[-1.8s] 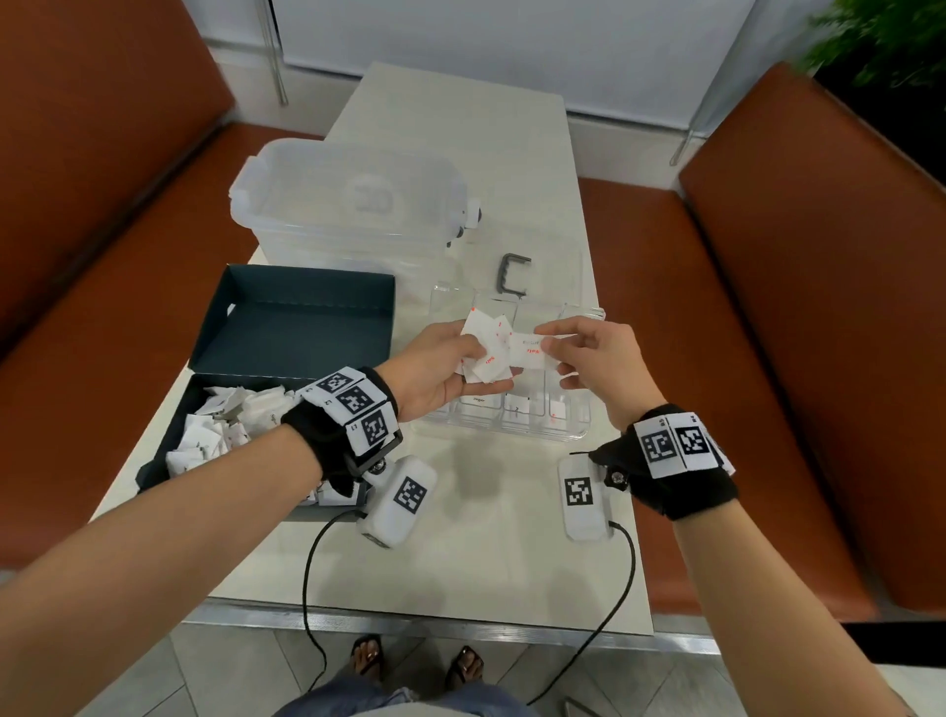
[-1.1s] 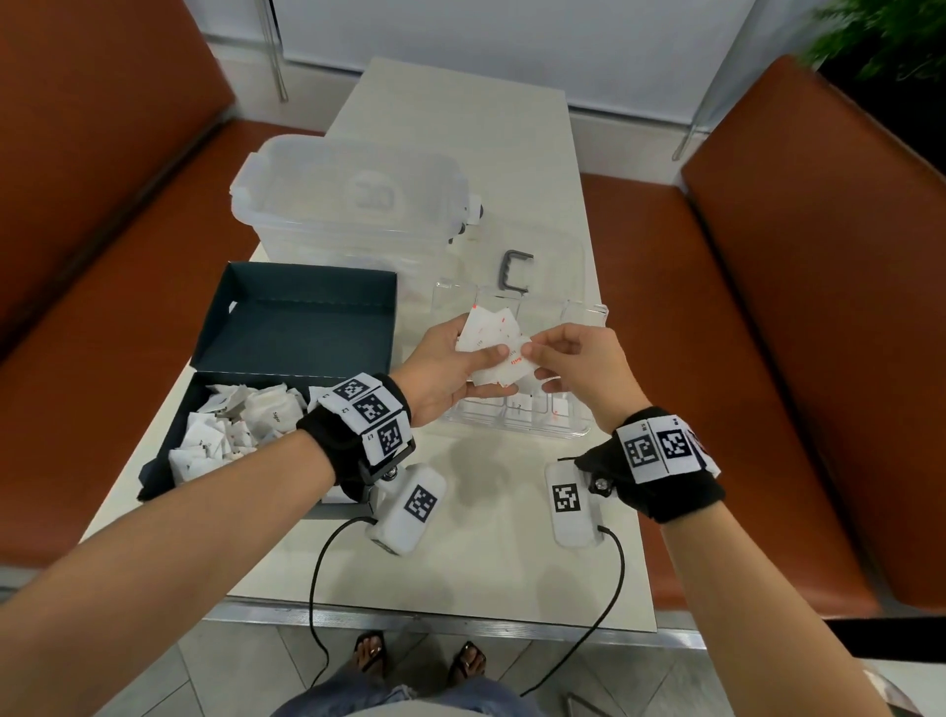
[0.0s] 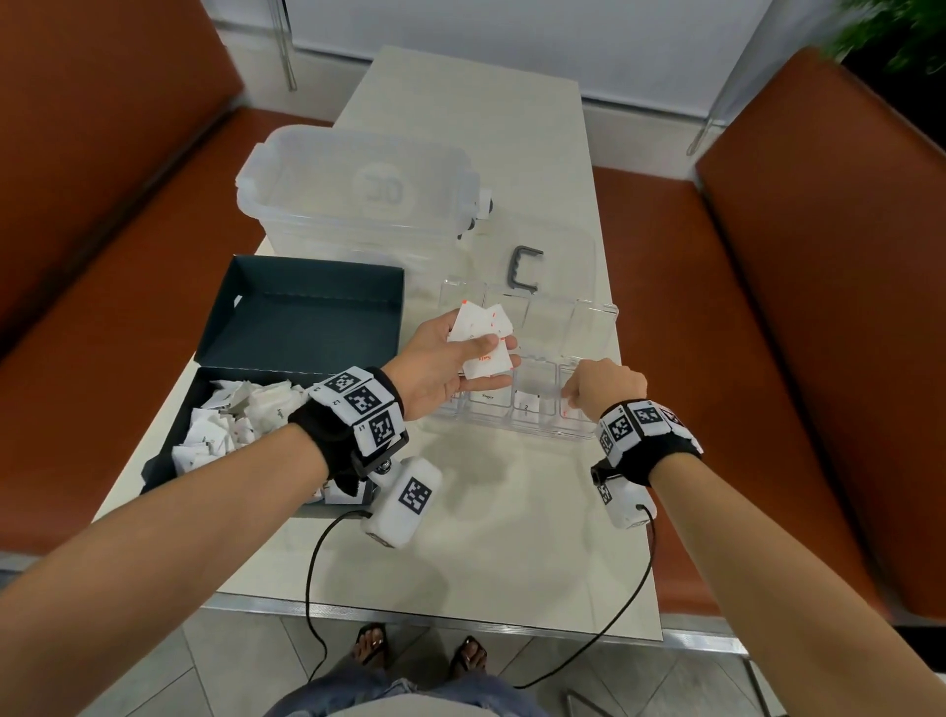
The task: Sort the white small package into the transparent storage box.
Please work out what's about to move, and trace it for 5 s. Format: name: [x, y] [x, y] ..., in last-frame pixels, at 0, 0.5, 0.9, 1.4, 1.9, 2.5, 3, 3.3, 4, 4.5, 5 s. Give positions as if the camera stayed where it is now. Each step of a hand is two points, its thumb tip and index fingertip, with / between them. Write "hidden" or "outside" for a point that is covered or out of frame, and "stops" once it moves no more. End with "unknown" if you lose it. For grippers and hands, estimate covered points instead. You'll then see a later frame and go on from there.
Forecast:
bunch of white sachets with red print: [482, 339] [486, 347] [481, 346] [487, 319] [497, 327] [487, 331] [483, 334] [490, 345] [510, 353] stops
white sachet with red print: hidden hidden [524, 357] [492, 364] [514, 367] [576, 395] hidden hidden hidden hidden hidden
left hand: [496, 341]/[500, 326] [483, 335]/[506, 335] [483, 344]/[503, 337] [484, 330]/[510, 319] [498, 337]/[520, 325] [484, 334]/[504, 318] [480, 335]/[498, 321] [480, 336]/[506, 334] [490, 340]/[511, 340] [495, 344]/[517, 340] [501, 336]/[523, 346]
right hand: [582, 392]/[562, 394] [558, 333]/[552, 338] [544, 349]/[545, 340] [507, 362]/[506, 363] [529, 364]/[529, 362] [576, 398]/[571, 389] [578, 393]/[559, 399] [571, 379]/[563, 371] [530, 341]/[531, 334] [530, 345]/[538, 344] [526, 339]/[522, 324]

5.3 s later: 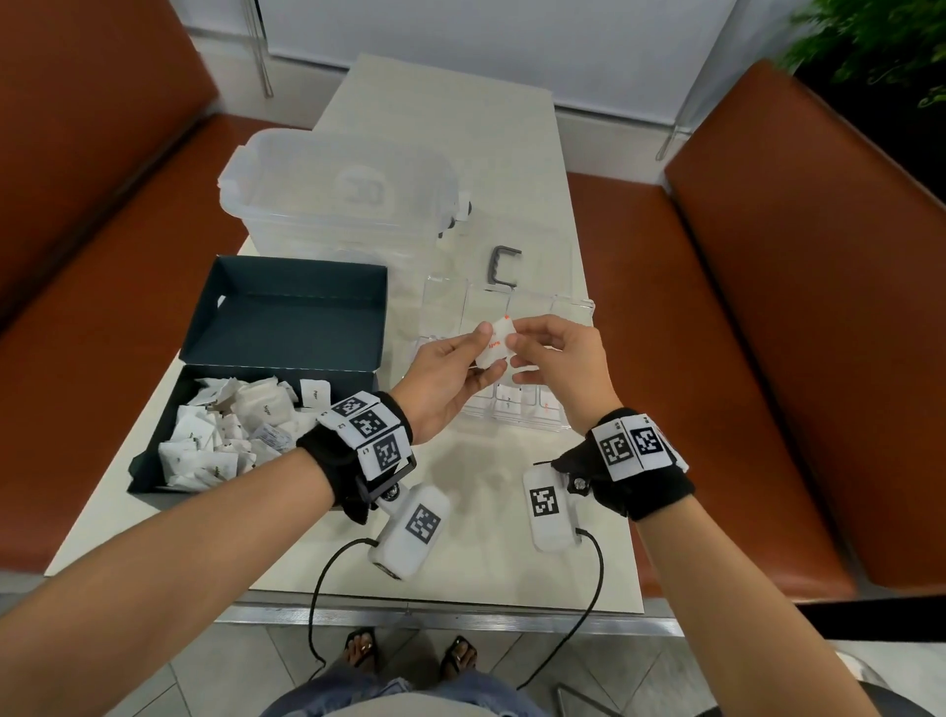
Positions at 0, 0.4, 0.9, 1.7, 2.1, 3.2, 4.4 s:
bunch of white sachets with red print: [495, 343] [553, 335] [550, 396] hidden hidden hidden hidden
left hand: [487, 326]/[509, 337] [507, 347]/[523, 342] [490, 386]/[500, 379] [475, 386]/[479, 394] [493, 394]/[484, 386] [214, 430]/[237, 399] [238, 402]/[208, 393]
right hand: [510, 336]/[508, 328] [569, 325]/[570, 324] [551, 385]/[548, 386] [549, 402]/[540, 384] [547, 401]/[544, 379] [278, 449]/[274, 408] [280, 394]/[282, 406]

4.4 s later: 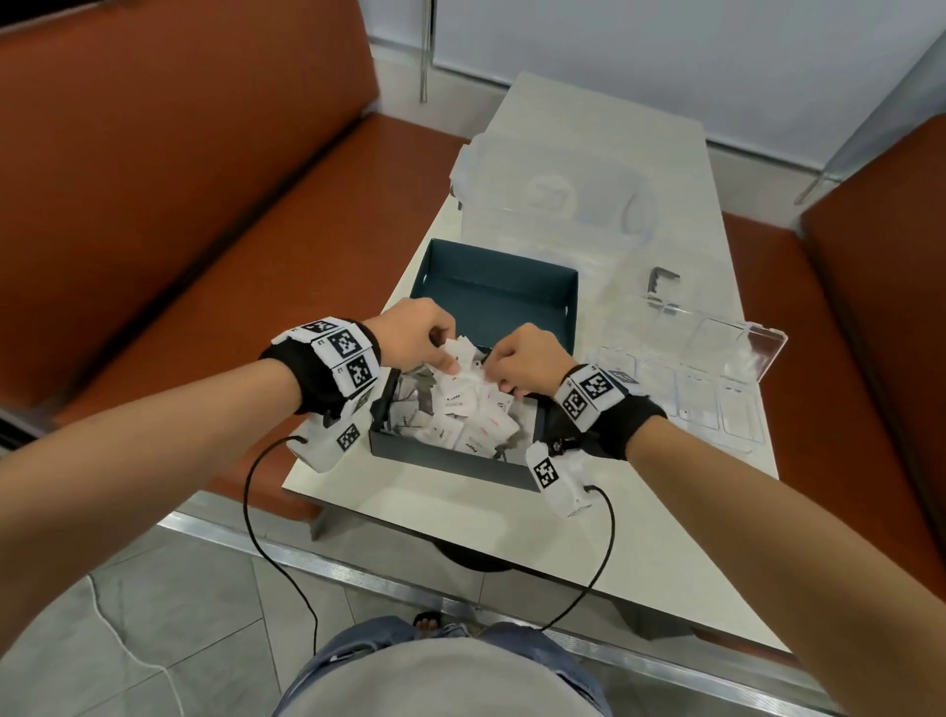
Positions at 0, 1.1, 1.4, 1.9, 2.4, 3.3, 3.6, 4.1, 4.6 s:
bunch of mixed white sachets: [460, 359] [580, 311] [636, 326] [688, 333] [670, 345] [668, 351] [674, 350] [664, 351] [651, 353]
white sachet with red print: hidden [600, 328] [665, 353] [760, 367] [737, 419] [725, 423] [755, 425] [755, 425] hidden
white sachet with black print: hidden hidden hidden hidden hidden hidden hidden [712, 365] [683, 409]
left hand: [459, 370]/[438, 357] [591, 322]/[612, 320] [664, 351]/[669, 333] [718, 355]/[706, 340] [700, 363]/[684, 349] [699, 369]/[685, 359] [698, 371]/[695, 365] [686, 355]/[691, 363] [668, 356]/[674, 364]
right hand: [492, 370]/[490, 381] [611, 306]/[598, 309] [663, 333]/[664, 322] [775, 360]/[768, 350] [748, 406]/[733, 408] [723, 419]/[711, 403] [748, 355]/[731, 351] [733, 354]/[733, 351] [703, 395]/[687, 397]

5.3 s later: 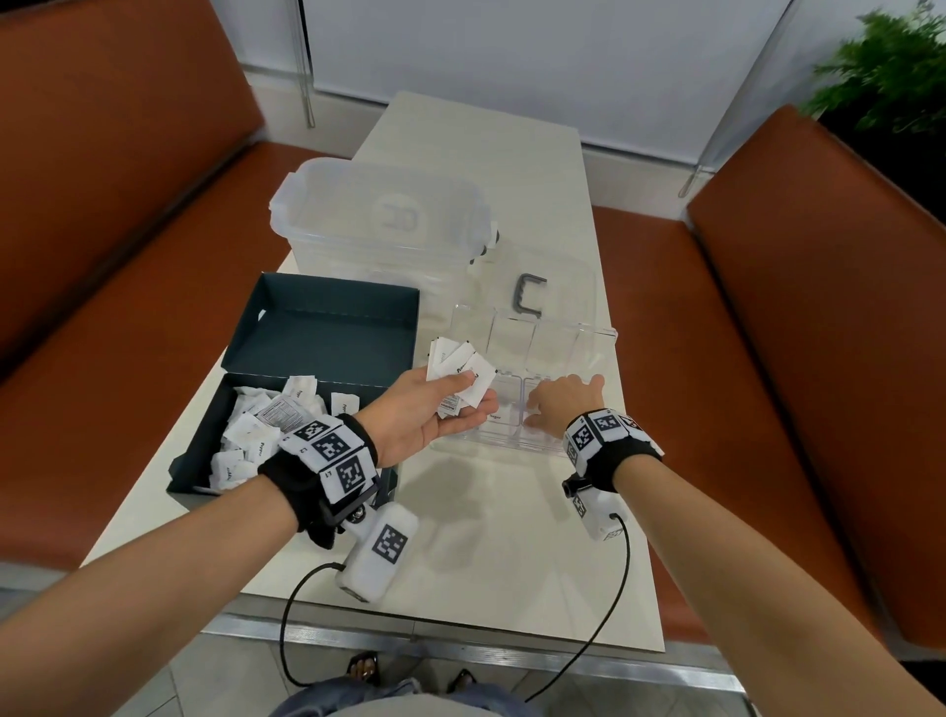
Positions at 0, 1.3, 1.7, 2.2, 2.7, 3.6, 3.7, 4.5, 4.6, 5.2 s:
white sachet with black print: hidden [499, 372] [496, 380] [520, 359] [532, 414] [535, 417] hidden hidden hidden hidden
left hand: [471, 374]/[485, 379] [480, 358]/[498, 365] [484, 359]/[501, 369] [481, 356]/[498, 366] [470, 357]/[487, 365] [481, 373]/[489, 371] [491, 383]/[497, 376] [486, 382]/[480, 360] [487, 386]/[479, 361] [483, 386]/[479, 370]
right hand: [525, 416]/[534, 404] [505, 371]/[506, 363] [502, 370]/[509, 360] [532, 349]/[538, 343] [537, 412]/[536, 404] [510, 353]/[508, 352] [483, 360]/[486, 351] [513, 375]/[508, 367] [507, 378]/[507, 373] [516, 372]/[515, 365]

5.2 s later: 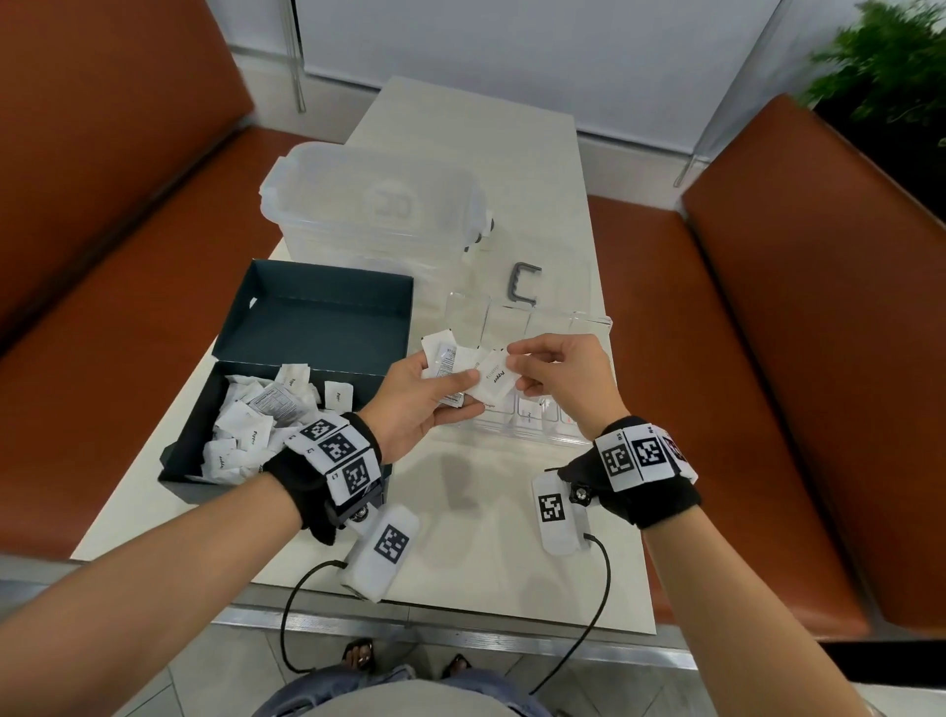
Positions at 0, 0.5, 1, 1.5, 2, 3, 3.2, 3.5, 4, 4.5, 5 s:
bunch of mixed white sachets: [449, 365] [457, 365] [455, 353] [452, 353] [454, 356] [449, 356] [454, 359] [447, 357] [448, 359] [451, 358] [495, 343]
white sachet with black print: [494, 378] [498, 378] [539, 384] hidden hidden hidden hidden hidden hidden hidden hidden
white sachet with black print: hidden hidden [481, 359] [476, 358] [480, 362] [542, 375] [534, 401] [527, 406] [530, 408] stops
white sachet with red print: hidden hidden hidden hidden hidden [478, 355] [484, 358] [477, 355] [478, 358] [485, 356] [597, 359]
left hand: [478, 374]/[474, 358] [485, 373]/[483, 357] [471, 354]/[470, 343] [468, 354]/[467, 342] [471, 357]/[470, 347] [460, 352]/[464, 345] [467, 355]/[471, 349] [460, 353]/[465, 346] [460, 356]/[465, 349] [471, 353]/[475, 347] [517, 338]/[518, 337]
right hand: [511, 359]/[509, 353] [508, 362]/[511, 360] [552, 370]/[549, 369] [535, 399]/[530, 388] [518, 407]/[523, 395] [560, 358]/[550, 357] [545, 379]/[531, 385] [544, 392]/[538, 393] [524, 401]/[525, 398] [508, 341]/[508, 350] [607, 348]/[595, 348]

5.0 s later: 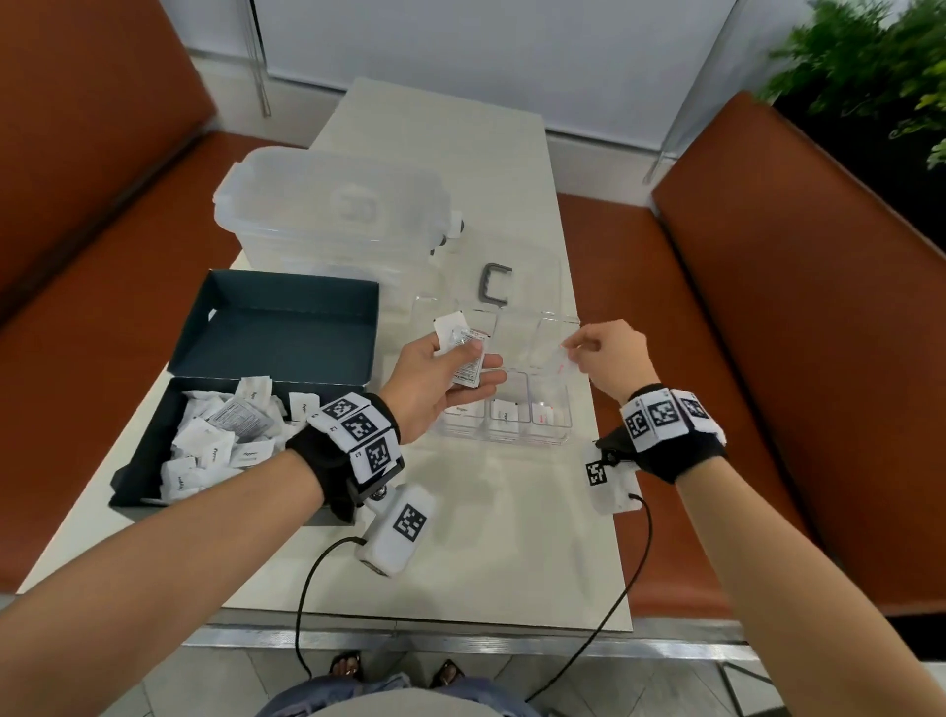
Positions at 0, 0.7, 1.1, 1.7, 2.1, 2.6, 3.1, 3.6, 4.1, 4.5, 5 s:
bunch of mixed white sachets: [460, 347] [449, 363] [447, 364] [447, 364] [444, 356] [399, 350] [379, 338] [331, 339] [354, 342] [407, 350] [417, 332]
white sachet with red print: [563, 359] [542, 412] [540, 417] [542, 419] [542, 419] hidden hidden hidden hidden hidden hidden
white stevia sachet with green print: [467, 358] [458, 372] [455, 374] [456, 376] [462, 374] [446, 336] [413, 343] [416, 399] stops
white sachet with black print: hidden hidden hidden hidden hidden hidden hidden hidden hidden [413, 326] [455, 337]
left hand: [481, 341]/[483, 341] [468, 355]/[473, 355] [467, 357]/[472, 354] [471, 361]/[473, 354] [460, 349]/[474, 358] [418, 325]/[430, 345] [406, 332]/[410, 335] [358, 329]/[363, 337] [360, 350]/[383, 336] [424, 360]/[436, 342] [439, 353]/[442, 334]
right hand: [574, 347]/[563, 348] [537, 412]/[534, 401] [535, 425]/[533, 404] [517, 350]/[513, 347] [496, 348]/[498, 349] [459, 342]/[462, 340] [425, 321]/[420, 315] [427, 379]/[423, 378] [418, 384]/[414, 382] [413, 319]/[405, 305] [474, 329]/[473, 320]

